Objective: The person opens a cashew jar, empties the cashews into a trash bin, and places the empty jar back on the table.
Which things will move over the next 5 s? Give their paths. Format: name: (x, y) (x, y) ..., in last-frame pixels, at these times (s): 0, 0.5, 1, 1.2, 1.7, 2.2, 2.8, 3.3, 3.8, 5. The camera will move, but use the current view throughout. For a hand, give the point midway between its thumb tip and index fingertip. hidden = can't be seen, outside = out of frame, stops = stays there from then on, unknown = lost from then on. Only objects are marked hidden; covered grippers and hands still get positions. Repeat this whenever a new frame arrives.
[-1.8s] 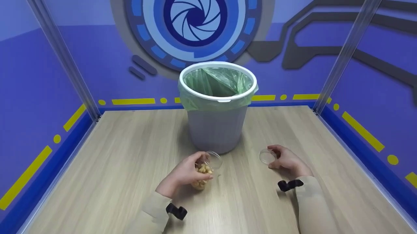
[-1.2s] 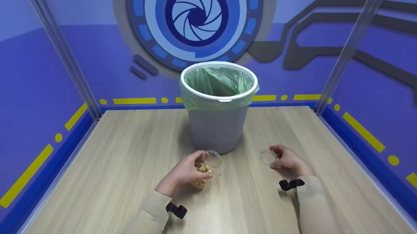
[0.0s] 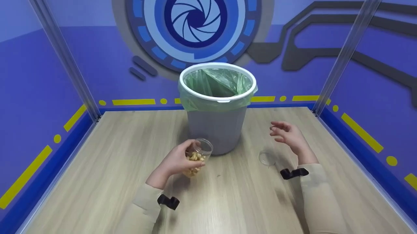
clear plastic jar: (197, 157) (192, 147) (186, 132) (185, 125) (184, 105) (182, 86) (181, 70) (184, 69) stops
cashews: (194, 163) (190, 154) (183, 138) (182, 131) (179, 113) (174, 98) hidden hidden (191, 78) (196, 79)
left hand: (205, 156) (200, 146) (193, 129) (193, 123) (193, 106) (193, 87) (193, 76) (195, 72) stops
right hand: (274, 127) (271, 107) (261, 88) (260, 83) (254, 83) stops

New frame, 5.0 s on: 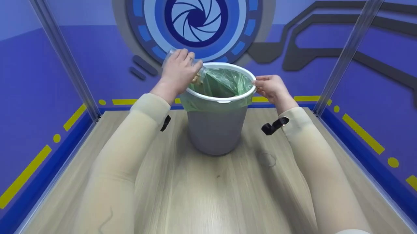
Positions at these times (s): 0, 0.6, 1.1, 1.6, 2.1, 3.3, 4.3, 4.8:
clear plastic jar: (186, 67) (188, 64) (186, 66) (182, 67) (178, 68) (170, 83) (174, 112) (185, 130)
left hand: (197, 72) (199, 74) (196, 73) (192, 69) (189, 71) (174, 79) (177, 108) (189, 128)

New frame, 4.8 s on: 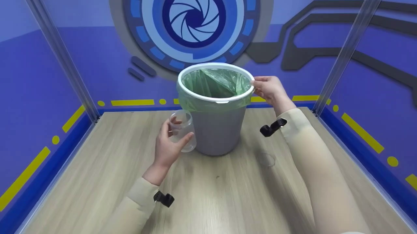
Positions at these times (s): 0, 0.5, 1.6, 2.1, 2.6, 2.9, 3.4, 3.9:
clear plastic jar: (183, 131) (198, 148) (216, 169) (218, 172) stops
left hand: (187, 129) (202, 146) (222, 167) (223, 171) stops

